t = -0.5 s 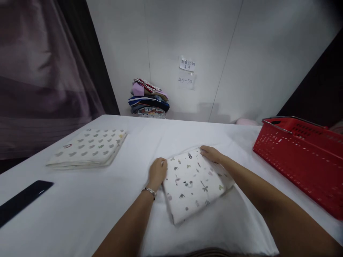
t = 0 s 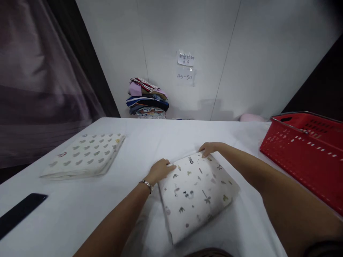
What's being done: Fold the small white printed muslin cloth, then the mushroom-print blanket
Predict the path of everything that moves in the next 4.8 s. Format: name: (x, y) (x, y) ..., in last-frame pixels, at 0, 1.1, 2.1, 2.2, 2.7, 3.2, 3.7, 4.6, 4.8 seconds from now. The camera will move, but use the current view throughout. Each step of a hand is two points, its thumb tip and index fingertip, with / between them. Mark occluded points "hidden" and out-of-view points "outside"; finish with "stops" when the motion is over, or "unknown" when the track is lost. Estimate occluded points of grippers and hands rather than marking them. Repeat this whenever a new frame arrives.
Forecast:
white mushroom-print blanket: (195, 193) (195, 194) (203, 200) (202, 198) (186, 134) (182, 168) stops
left hand: (175, 166)/(171, 168) (179, 166)/(174, 168) (190, 181)/(188, 178) (185, 178)/(181, 175) (165, 133)/(161, 124) (166, 194)/(170, 191) (168, 197)/(172, 191) (176, 191)/(177, 188) (176, 190)/(177, 188)

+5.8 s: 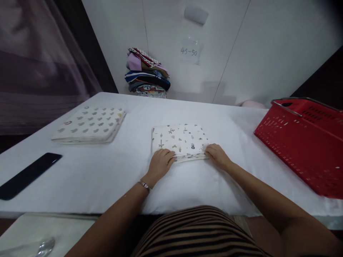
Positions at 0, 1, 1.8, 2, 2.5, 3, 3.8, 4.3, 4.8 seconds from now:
left hand: (175, 157)/(175, 155) (172, 159)/(175, 158) (177, 160)/(180, 158) (176, 161)/(179, 160) (177, 156)/(177, 148) (177, 156)/(178, 151) (163, 151)/(165, 149) stops
right hand: (206, 152)/(205, 154) (209, 157)/(204, 154) (193, 159)/(188, 149) (186, 165)/(181, 153) (190, 161)/(187, 148) (218, 149)/(216, 147) (209, 148)/(212, 149) stops

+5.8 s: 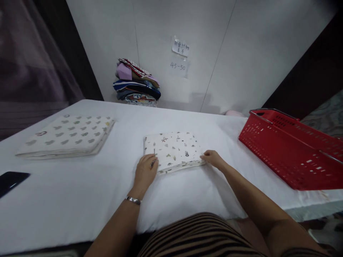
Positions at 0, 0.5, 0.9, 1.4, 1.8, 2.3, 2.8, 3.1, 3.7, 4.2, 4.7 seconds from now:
left hand: (157, 161)/(158, 160) (157, 160)/(159, 159) (157, 160)/(159, 159) (157, 161)/(159, 159) (175, 163)/(176, 161) (192, 161)/(192, 164) (190, 161)/(191, 163) (190, 163)/(191, 164) (190, 162)/(190, 163) (189, 161)/(188, 162) (188, 163)/(187, 165)
right hand: (201, 157)/(204, 158) (201, 157)/(206, 160) (202, 156)/(205, 157) (203, 159)/(199, 158) (207, 154)/(206, 155) (202, 155)/(204, 159) (203, 154)/(205, 157) (204, 154)/(206, 157) (203, 156)/(205, 158) (202, 154)/(204, 156) (200, 157)/(204, 159)

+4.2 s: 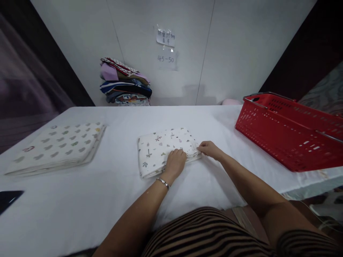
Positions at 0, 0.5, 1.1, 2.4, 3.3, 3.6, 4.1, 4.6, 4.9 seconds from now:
left hand: (185, 157)/(184, 158) (184, 159)/(183, 161) (155, 162)/(153, 170) (193, 165)/(193, 152) (194, 166)/(192, 154) (178, 160)/(174, 153) (172, 157)/(168, 151) (156, 153)/(150, 146) (157, 143)/(150, 137)
right hand: (198, 149)/(200, 150) (197, 152)/(200, 154) (197, 152)/(200, 153) (194, 144)/(195, 146) (194, 144)/(192, 144) (191, 143)/(191, 137) (181, 148)/(181, 140) (181, 146)/(180, 139) (177, 135)/(178, 128)

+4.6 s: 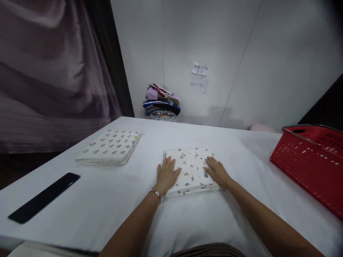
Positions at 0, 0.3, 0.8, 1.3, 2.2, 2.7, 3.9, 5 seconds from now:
left hand: (180, 168)/(174, 160) (182, 159)/(176, 151) (181, 159)/(175, 152) (176, 171)/(174, 164) (188, 191)/(190, 185) (189, 191)/(189, 185) (190, 192)/(191, 187) (192, 191)/(195, 182)
right hand: (205, 168)/(204, 160) (202, 155)/(204, 147) (203, 156)/(204, 149) (215, 169)/(213, 162) (214, 188)/(209, 182) stops

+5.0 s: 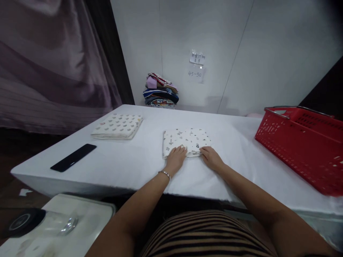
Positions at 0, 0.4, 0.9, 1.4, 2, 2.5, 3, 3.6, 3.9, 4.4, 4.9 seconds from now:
left hand: (185, 155)/(188, 151) (184, 156)/(186, 151) (160, 157)/(161, 158) (168, 152)/(166, 159) (163, 154)/(162, 157) (164, 155)/(167, 149) (163, 157)/(166, 149) (180, 156)/(182, 148) (179, 154)/(181, 150) (176, 154)/(177, 152) (175, 154)/(177, 152)
right hand: (202, 154)/(197, 149) (195, 156)/(189, 151) (196, 157)/(190, 152) (196, 157)/(190, 152) (196, 158)/(189, 151) (195, 158)/(189, 152) (195, 158)/(189, 151) (198, 157)/(192, 151) (216, 145)/(215, 147) (210, 146)/(215, 150) (209, 148)/(216, 151)

